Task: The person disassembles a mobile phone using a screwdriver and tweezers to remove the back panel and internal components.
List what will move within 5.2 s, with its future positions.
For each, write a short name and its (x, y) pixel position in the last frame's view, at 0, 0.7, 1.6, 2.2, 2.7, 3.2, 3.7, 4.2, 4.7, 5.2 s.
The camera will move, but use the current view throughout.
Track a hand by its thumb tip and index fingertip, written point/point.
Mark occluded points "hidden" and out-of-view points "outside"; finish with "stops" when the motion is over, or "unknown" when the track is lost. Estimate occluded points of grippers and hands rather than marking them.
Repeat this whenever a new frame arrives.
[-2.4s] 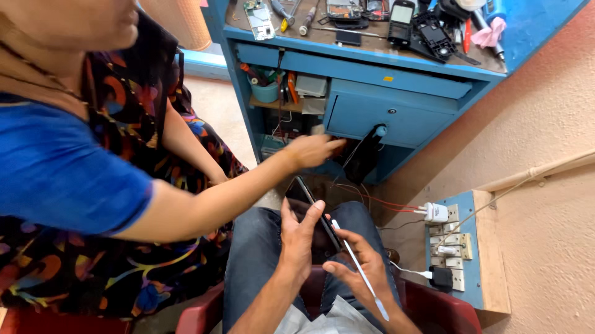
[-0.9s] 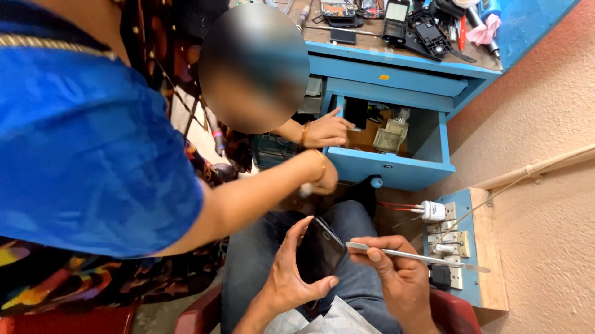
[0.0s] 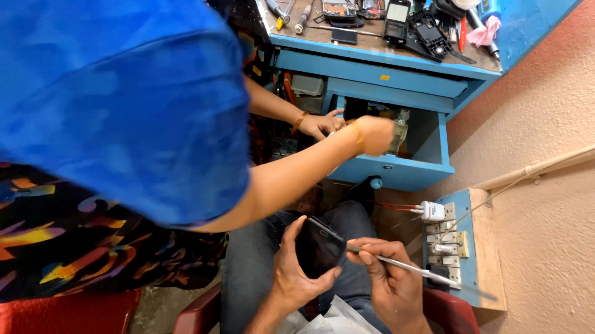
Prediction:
smartphone body with battery: (318, 248) (316, 236) (320, 246) (306, 252) (296, 247) (288, 248) (298, 247) (306, 274) (288, 278) (283, 280)
black phone back cover: (320, 248) (318, 236) (322, 243) (329, 247) (330, 247) (332, 243) (350, 247) (448, 186) (486, 200) (484, 201)
flat metal pry tool: (418, 271) (400, 260) (386, 261) (393, 257) (398, 257) (405, 254) (425, 259) (539, 217) (581, 248) (576, 248)
left hand: (336, 271)/(300, 217) (335, 234)/(298, 202) (338, 244)/(305, 208) (316, 231)/(315, 207) (288, 222)/(312, 224) (275, 222)/(306, 206) (282, 224)/(318, 205) (289, 257)/(322, 237) (272, 269)/(298, 245) (269, 270)/(291, 249)
right hand: (366, 256)/(364, 251) (348, 251)/(347, 246) (348, 234)/(337, 230) (353, 228)/(339, 227) (357, 229)/(344, 229) (359, 223)/(348, 227) (380, 227)/(365, 227) (493, 173)/(478, 177) (535, 193)/(516, 191) (532, 193)/(512, 193)

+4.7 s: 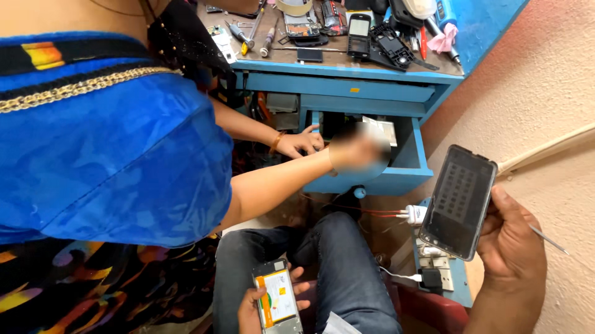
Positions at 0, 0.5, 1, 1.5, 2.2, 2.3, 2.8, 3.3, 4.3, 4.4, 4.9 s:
smartphone body with battery: (278, 299) (274, 300) (273, 300) (273, 300) (271, 300) (272, 299) (274, 293) (274, 273) hidden hidden hidden
black phone back cover: (458, 201) (456, 202) (454, 204) (453, 203) (449, 204) (446, 203) (373, 120) (290, 14) (268, 29) stops
flat metal pry tool: (549, 240) (544, 240) (540, 241) (539, 241) (532, 240) (529, 237) (450, 128) outside outside outside (356, 47)
left hand: (261, 291)/(285, 263) (259, 292)/(280, 267) (259, 291)/(279, 269) (259, 290)/(279, 268) (257, 290)/(278, 267) (257, 289)/(277, 268) (260, 291)/(283, 269) (209, 195)/(216, 187) (102, 232)/(120, 214) (111, 239)/(128, 220) (83, 158)/(126, 162)
right hand: (502, 191)/(484, 190) (499, 191)/(481, 193) (495, 194)/(479, 192) (493, 194)/(478, 191) (488, 195)/(474, 192) (485, 193)/(471, 190) (406, 103)/(394, 102) outside outside outside (352, 61)/(367, 82)

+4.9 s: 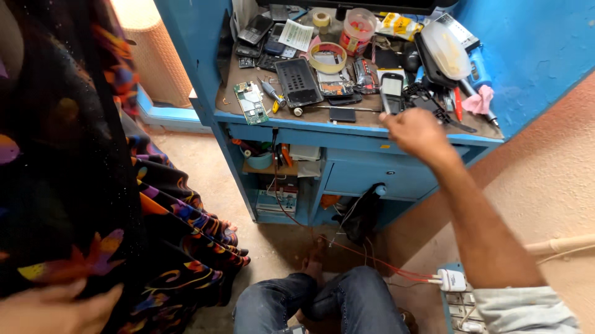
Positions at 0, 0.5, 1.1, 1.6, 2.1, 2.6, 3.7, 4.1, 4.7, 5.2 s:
smartphone body with battery: hidden outside outside outside (289, 330) outside outside outside outside outside
flat metal pry tool: (385, 102) (374, 77) (373, 87) stops
grey-handled precision screwdriver: (269, 89) (269, 89) (269, 89) (272, 90) (279, 53) (378, 214) (331, 327) (329, 327) (333, 329) (325, 332)
left hand: (111, 230)/(153, 232) (86, 125)/(131, 146) (98, 142)/(133, 158) (274, 112)/(271, 104) (130, 200)/(167, 193) (179, 247)/(218, 231) outside/(309, 286) outside/(314, 291) outside/(313, 297) outside/(309, 296)
right hand: (382, 116)/(395, 136) (371, 96)/(388, 94) (352, 128)/(358, 125) (284, 113)/(280, 102) (292, 60)/(290, 50) (397, 203)/(401, 216) (347, 332)/(346, 316) (343, 332)/(343, 314) (330, 329)/(334, 318) outside/(319, 313)

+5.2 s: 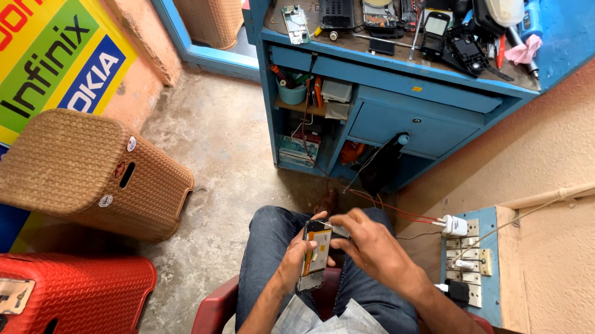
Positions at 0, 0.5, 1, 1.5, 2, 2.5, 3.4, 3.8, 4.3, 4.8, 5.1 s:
grey-handled precision screwdriver: (339, 231) (338, 225) (340, 226) (343, 225) (347, 225) (349, 224) (342, 222) (344, 223) (349, 222) (376, 193) (376, 67)
left hand: (311, 245)/(323, 215) (312, 243)/(324, 213) (313, 244)/(326, 212) (315, 241)/(329, 212) (315, 240)/(331, 210) (315, 240)/(331, 210) (318, 243)/(330, 211) (318, 243)/(331, 210) (315, 241)/(328, 209) (308, 228)/(327, 195) (303, 229)/(320, 202)
right hand: (339, 238)/(334, 220) (335, 230)/(334, 212) (333, 232)/(332, 215) (336, 229)/(334, 219) (337, 227)/(337, 217) (340, 228)/(340, 216) (336, 223)/(340, 217) (336, 223)/(339, 211) (340, 227)/(341, 216) (367, 196)/(367, 187) (374, 76)/(375, 69)

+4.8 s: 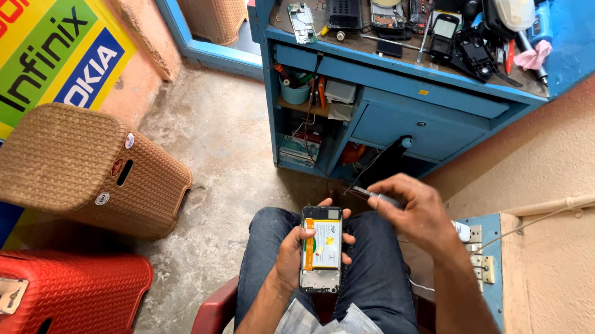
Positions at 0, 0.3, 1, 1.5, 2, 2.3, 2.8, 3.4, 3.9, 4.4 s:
smartphone body with battery: (322, 249) (316, 251) (306, 246) (303, 249) (304, 258) stops
grey-handled precision screwdriver: (381, 199) (385, 70) outside (339, 88) (313, 227) (313, 233) (313, 234) (318, 233) (318, 234) (327, 231)
left hand: (311, 232)/(330, 198) (306, 232)/(323, 205) (295, 242)/(310, 216) (291, 231)/(308, 206) (301, 239)/(304, 206) (305, 242)/(304, 207) (300, 239)/(304, 208) (303, 238)/(306, 207) (304, 238)/(307, 207) (306, 241)/(309, 208)
right hand: (372, 201)/(372, 192) (383, 80)/(384, 72) (362, 5)/(364, 2) (343, 98)/(343, 80) (310, 234)/(309, 218) (310, 240)/(308, 223) (308, 245)/(306, 221) (309, 244)/(306, 217) (308, 242)/(306, 218) (318, 237)/(318, 223)

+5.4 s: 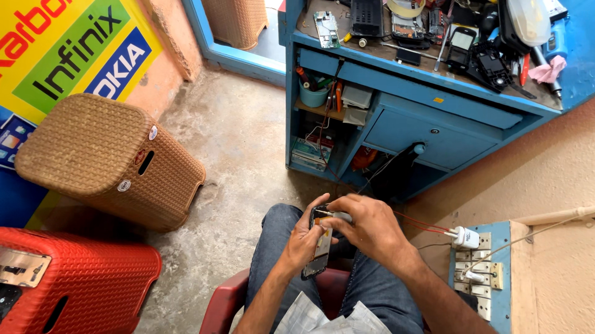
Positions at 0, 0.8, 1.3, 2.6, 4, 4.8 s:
grey-handled precision screwdriver: (340, 216) (343, 216) (346, 213) (335, 216) (350, 202) (344, 207)
left hand: (322, 223)/(327, 195) (321, 226)/(326, 195) (322, 228)/(328, 196) (326, 236)/(335, 211) (319, 227)/(328, 200) (316, 227)/(323, 198)
right hand: (326, 220)/(330, 209) (334, 222)/(336, 207) (331, 217)/(333, 204) (330, 224)/(331, 207) (353, 218)/(348, 206) (344, 211)/(343, 193)

